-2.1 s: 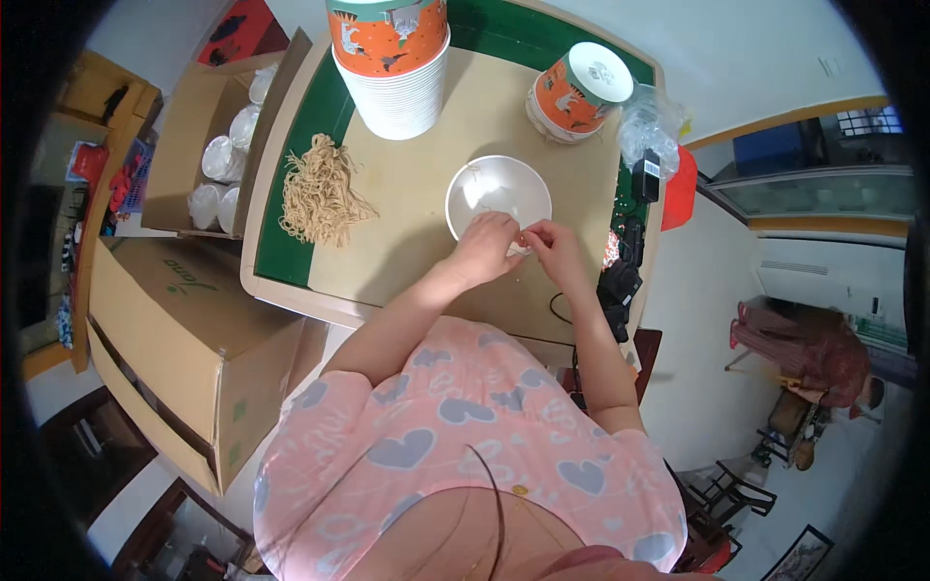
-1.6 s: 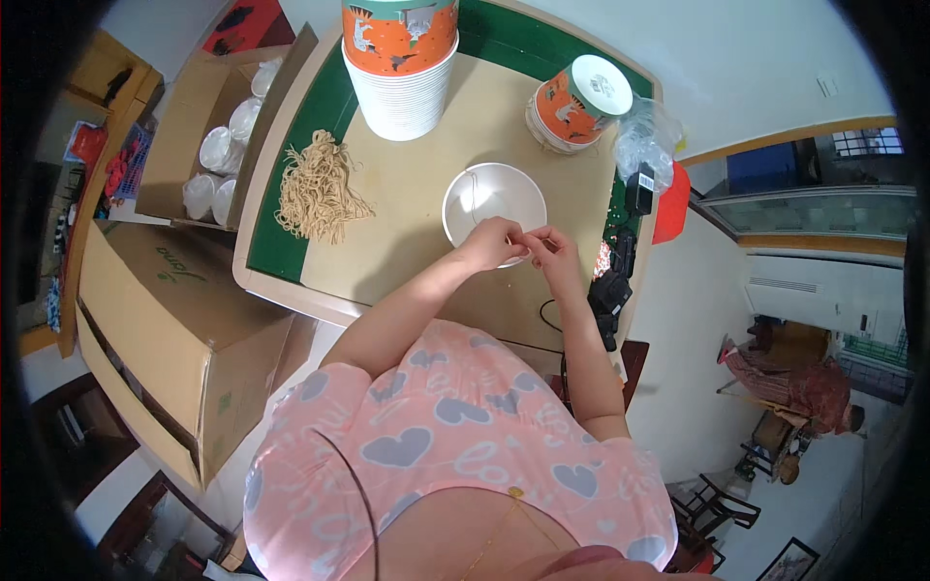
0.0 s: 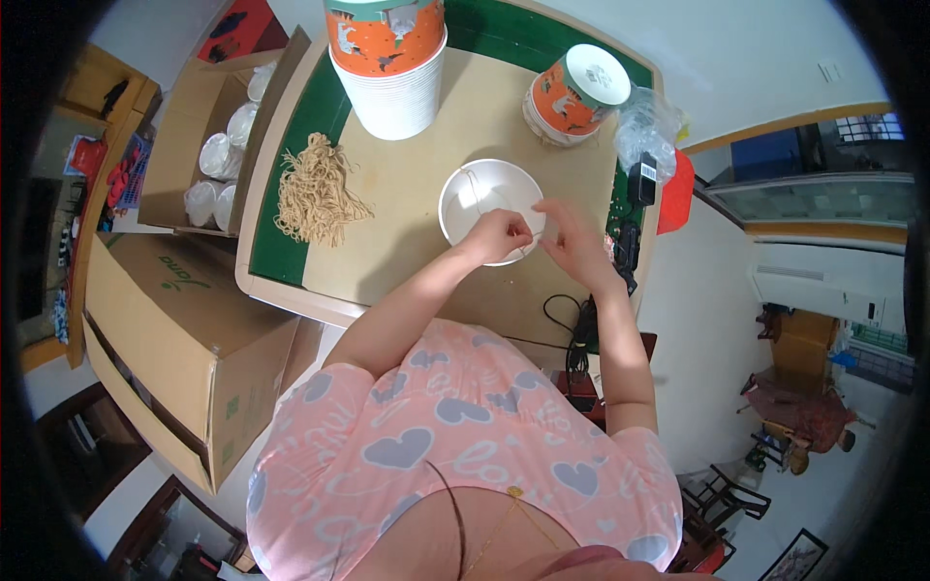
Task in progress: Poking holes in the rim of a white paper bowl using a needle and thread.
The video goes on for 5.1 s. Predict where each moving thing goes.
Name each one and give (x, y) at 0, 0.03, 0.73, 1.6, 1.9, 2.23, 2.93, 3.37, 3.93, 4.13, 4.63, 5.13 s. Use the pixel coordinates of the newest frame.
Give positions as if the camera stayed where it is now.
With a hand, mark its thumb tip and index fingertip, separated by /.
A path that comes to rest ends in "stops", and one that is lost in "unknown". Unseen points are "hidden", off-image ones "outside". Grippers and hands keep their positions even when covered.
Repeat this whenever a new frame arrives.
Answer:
white paper bowl: (491, 208) (490, 207) (491, 206) (493, 207) (491, 207) (491, 207) (493, 209) (496, 199) (498, 204) (502, 203) (506, 209) (510, 210)
piece of beige string: (478, 199) (477, 198) (482, 198) (531, 245) (490, 218) (551, 240) (523, 225) (512, 232) (519, 233) (520, 227) (524, 233) (531, 244)
left hand: (527, 241)/(524, 237) (528, 240)/(525, 236) (531, 243)/(526, 241) (524, 248)/(521, 246) (555, 255)/(557, 240) (544, 243)/(543, 246) (507, 244)/(511, 238) (507, 235)/(519, 221) (513, 240)/(514, 235) (506, 245)/(518, 246) (514, 253)/(522, 248) (523, 253)/(527, 246)
right hand: (548, 229)/(548, 218) (545, 231)/(544, 221) (539, 245)/(541, 239) (573, 251)/(572, 255) (564, 251)/(563, 251) (575, 245)/(577, 235) (546, 229)/(548, 225) (529, 238)/(530, 236) (529, 232)/(530, 233) (529, 229)/(530, 232) (532, 240)/(533, 243) (538, 242)/(539, 242)

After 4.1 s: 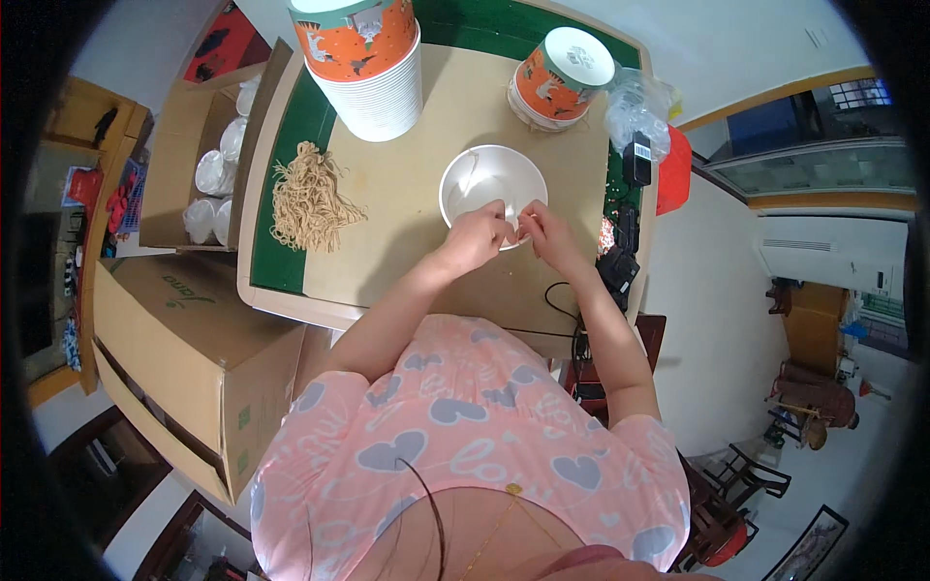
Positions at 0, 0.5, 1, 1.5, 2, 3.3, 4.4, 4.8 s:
white paper bowl: (493, 195) (496, 201) (501, 201) (487, 205) (485, 208) (487, 208) (486, 218) (482, 217)
piece of beige string: (513, 218) (518, 223) (526, 234) (504, 244) (498, 250) (508, 229) (504, 238) (507, 237)
left hand: (500, 237)/(513, 237) (509, 244)/(517, 238) (519, 244)/(522, 237) (518, 228)/(516, 238) (516, 233)/(510, 244) (508, 241)/(509, 244) (502, 233)/(505, 233) (505, 231)/(506, 233)
right hand: (523, 219)/(524, 222) (527, 230)/(528, 233) (532, 231)/(534, 231) (524, 240)/(522, 234) (515, 249)/(517, 242) (515, 249)/(518, 246) (509, 245)/(514, 241) (510, 244)/(515, 240)

